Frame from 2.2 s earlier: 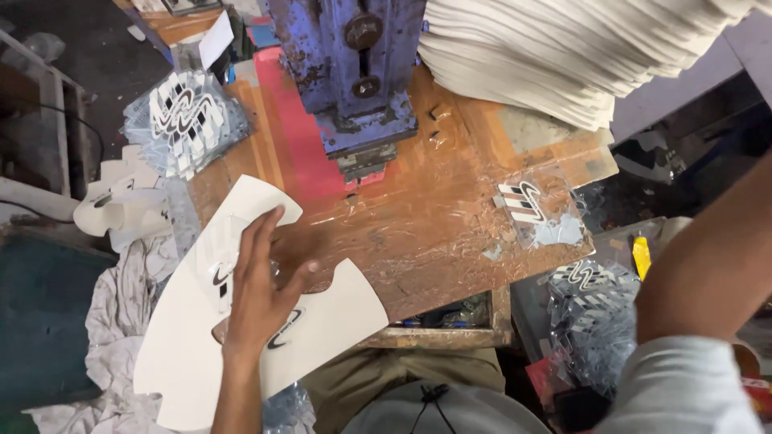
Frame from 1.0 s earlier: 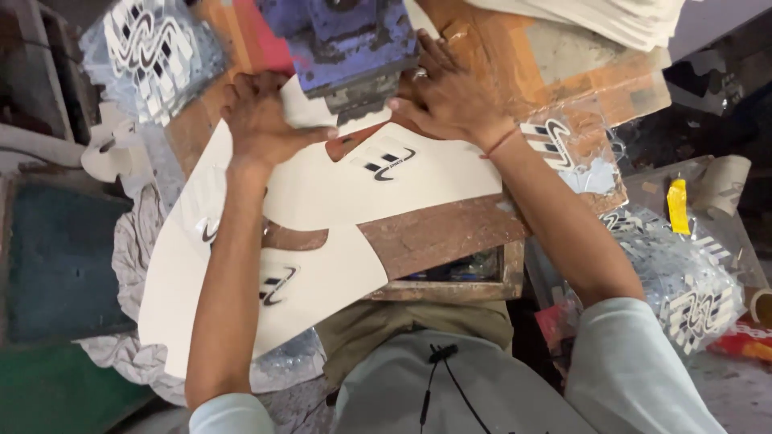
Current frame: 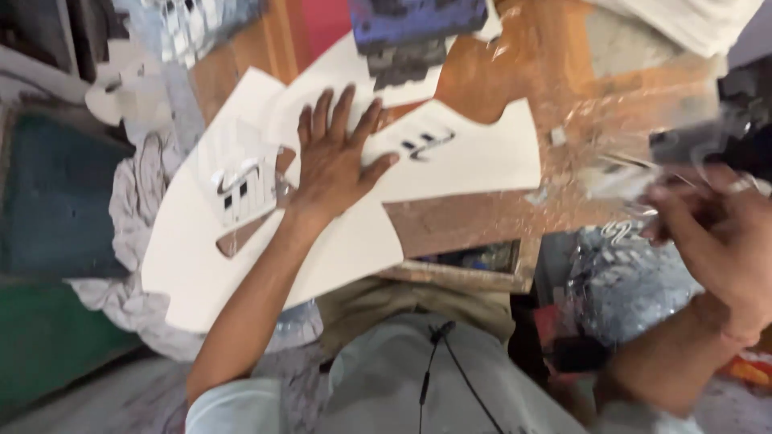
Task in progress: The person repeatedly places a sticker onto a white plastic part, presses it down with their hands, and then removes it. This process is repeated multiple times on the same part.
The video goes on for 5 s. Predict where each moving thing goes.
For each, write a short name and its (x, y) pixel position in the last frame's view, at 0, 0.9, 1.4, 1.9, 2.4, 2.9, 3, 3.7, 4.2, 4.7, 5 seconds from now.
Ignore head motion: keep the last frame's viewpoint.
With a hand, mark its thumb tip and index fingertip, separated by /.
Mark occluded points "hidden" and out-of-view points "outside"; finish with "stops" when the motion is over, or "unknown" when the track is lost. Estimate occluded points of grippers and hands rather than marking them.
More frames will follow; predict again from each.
white shoe upper panel: (223, 247) (223, 247) (223, 247) (223, 247) (223, 247) (223, 247) (223, 247) (296, 263) (316, 260) (313, 257) (222, 262)
white shoe upper panel: (380, 139) (365, 144) (373, 144) (369, 143) (370, 140) (370, 142) (370, 137) (374, 148) stops
clear logo sticker sheet: (241, 178) (241, 178) (241, 178) (241, 178) (241, 178) (241, 178) (241, 178) (241, 178) (324, 184) (587, 260) hidden
clear logo sticker sheet: (633, 175) (407, 86) (408, 92) (406, 95) (407, 90) (405, 91) (406, 87) (411, 96) stops
left hand: (394, 163)/(376, 109) (392, 157)/(366, 110) (395, 149)/(365, 98) (398, 148)/(365, 93) (398, 143)/(366, 90) (396, 143)/(365, 91) (387, 144)/(359, 89) (258, 256)/(219, 218) (297, 152)/(299, 132) (313, 189)/(292, 142) (161, 260)/(124, 240)
right hand: (665, 186)/(665, 172) (444, 69)/(440, 66) (449, 79)/(445, 64) (446, 73)/(445, 60) (446, 73)/(444, 59) (447, 73)/(447, 58) (454, 79)/(454, 61) (387, 270)/(388, 210) (315, 170)/(317, 154) (602, 267)/(579, 260) (337, 369)/(313, 349)

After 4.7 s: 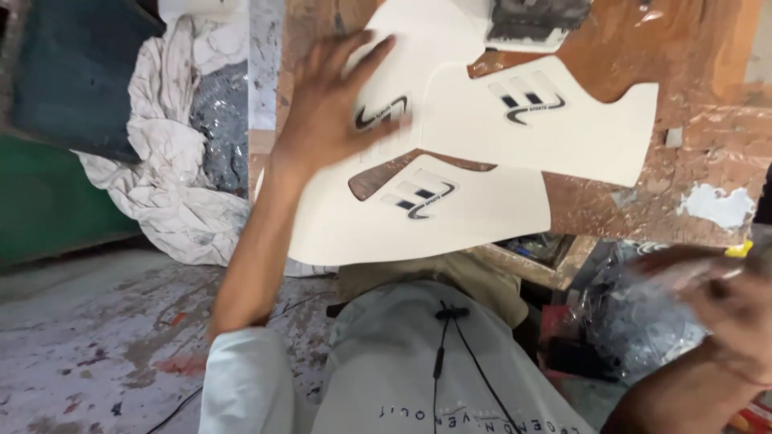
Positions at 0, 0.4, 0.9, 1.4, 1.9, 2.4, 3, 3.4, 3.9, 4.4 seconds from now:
white shoe upper panel: (362, 193) (256, 173) hidden hidden hidden hidden hidden hidden hidden hidden
white shoe upper panel: (482, 90) (482, 90) (482, 90) (470, 79) (476, 94) (365, 121) (299, 176) (287, 146) stops
white shoe upper panel: hidden hidden hidden hidden hidden hidden outside (475, 154) (468, 71) (469, 83)
clear logo sticker sheet: hidden hidden hidden hidden (691, 170) (740, 178) stops
left hand: (399, 117)/(392, 57) (207, 149)/(174, 117) unknown
right hand: (679, 287)/(658, 273) (371, 309)/(351, 283) (589, 180)/(594, 165) (575, 167)/(584, 160) (722, 177)/(738, 149) unknown

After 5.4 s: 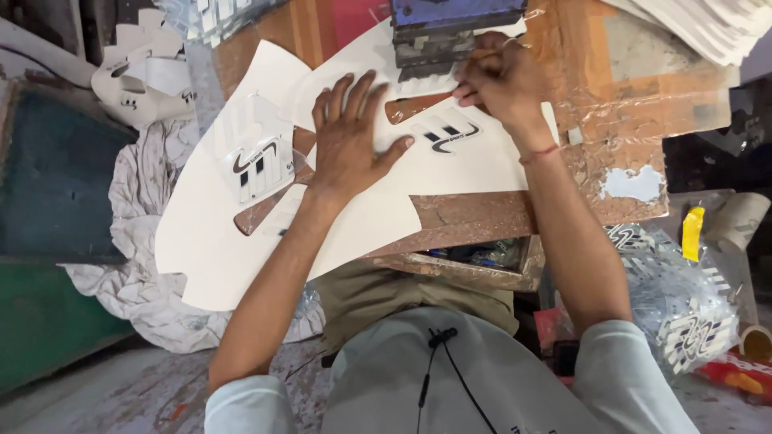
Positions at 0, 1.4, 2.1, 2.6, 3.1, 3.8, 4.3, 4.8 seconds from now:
white shoe upper panel: (235, 229) (235, 229) (258, 244) (308, 242) (304, 239) (68, 88) hidden hidden
white shoe upper panel: (392, 133) (397, 122) (407, 128) (374, 142) (374, 142) (374, 142) (383, 131) (390, 122)
clear logo sticker sheet: (257, 154) (257, 154) (257, 154) (327, 171) (594, 215) hidden hidden hidden
left hand: (411, 138)/(387, 87) (418, 137)/(394, 82) (229, 158)/(193, 152) (308, 145)/(297, 119) (305, 155)/(315, 126) (150, 139)/(123, 121) unknown
right hand: (468, 67)/(469, 53) (465, 73)/(465, 63) (494, 175)/(496, 161) (326, 146)/(325, 138) (609, 232)/(600, 224) (502, 212)/(499, 198) (507, 182)/(507, 175) (506, 178)/(496, 162)

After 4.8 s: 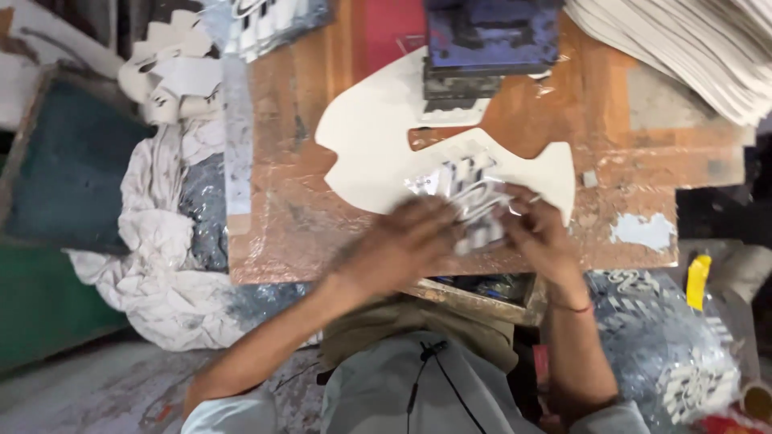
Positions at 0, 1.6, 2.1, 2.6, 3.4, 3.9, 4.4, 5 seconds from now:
white shoe upper panel: (410, 151) (294, 243) (252, 231) stops
white shoe upper panel: hidden hidden (436, 230) (433, 175) (419, 153) (412, 152) (403, 152) (400, 151)
clear logo sticker sheet: (468, 199) (646, 191) (646, 191) (646, 191) (652, 198) (427, 154) (417, 157) (439, 107)
left hand: (432, 238)/(445, 209) (399, 183)/(371, 114) (407, 196)/(404, 119) (433, 164)/(411, 77) (420, 157)/(416, 114) (406, 160)/(419, 114) (410, 160)/(413, 117) (419, 158)/(398, 105)

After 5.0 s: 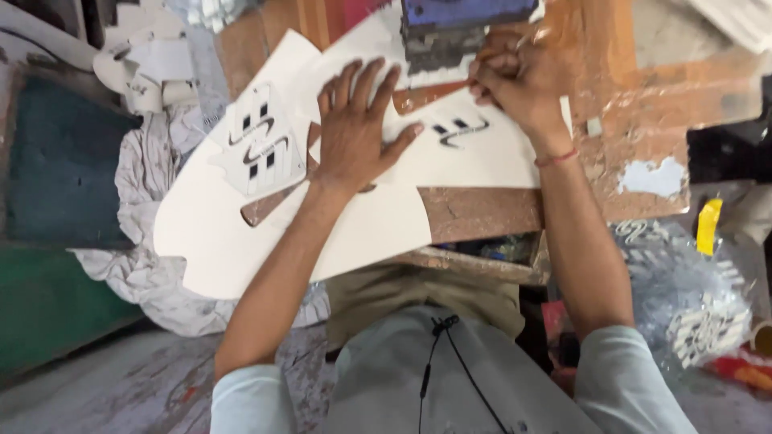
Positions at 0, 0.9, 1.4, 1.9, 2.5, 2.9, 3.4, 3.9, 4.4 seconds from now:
white shoe upper panel: (241, 219) (241, 219) (241, 219) (241, 219) (241, 219) (273, 243) (278, 262) (280, 260) (283, 253)
white shoe upper panel: (398, 121) (403, 118) (404, 117) (407, 118) (413, 111) (419, 123) (388, 134) stops
clear logo sticker sheet: (257, 140) (257, 140) (257, 140) (257, 140) (257, 140) (257, 140) (257, 140) (272, 205) (412, 171)
clear logo sticker sheet: (437, 70) (442, 69) (444, 71) (445, 72) (459, 62) (445, 80) stops
left hand: (418, 128)/(392, 71) (423, 123)/(403, 68) (422, 123)/(402, 69) (424, 123)/(403, 69) (401, 110)/(385, 55) (239, 173)/(210, 154) (240, 183)/(209, 169) (272, 227)/(276, 218) (349, 361)/(348, 360)
right hand: (477, 71)/(480, 48) (476, 64)/(480, 45) (476, 67)/(480, 46) (477, 67)/(479, 50) (496, 75)/(493, 55) (539, 159)/(540, 152) (320, 153)/(298, 129) (293, 154)/(262, 124) (287, 161)/(268, 139)

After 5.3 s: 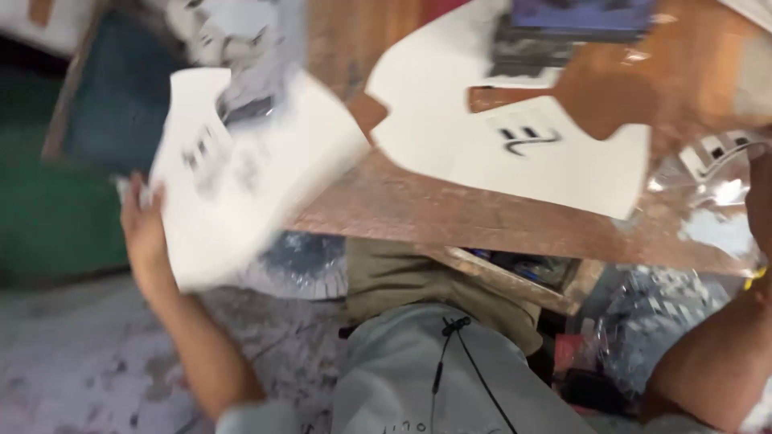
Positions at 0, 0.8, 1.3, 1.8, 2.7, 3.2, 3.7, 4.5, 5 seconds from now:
white shoe upper panel: (470, 118) (506, 111) (334, 182) (349, 174) (302, 171) stops
white shoe upper panel: hidden hidden hidden hidden (506, 169) (497, 108) (486, 110) (477, 105) (477, 111)
clear logo sticker sheet: (712, 163) (769, 191) outside outside outside outside outside (539, 58) (536, 68)
left hand: (163, 196)/(155, 183) (531, 1)/outside (336, 102)/(308, 100) (441, 123)/(417, 48) (517, 154)/(500, 59) (515, 74)/outside (494, 121)/(497, 68) (494, 121)/(490, 65) (503, 125)/(492, 58)
right hand: (718, 180)/(723, 180) (738, 211)/(736, 217) outside unknown

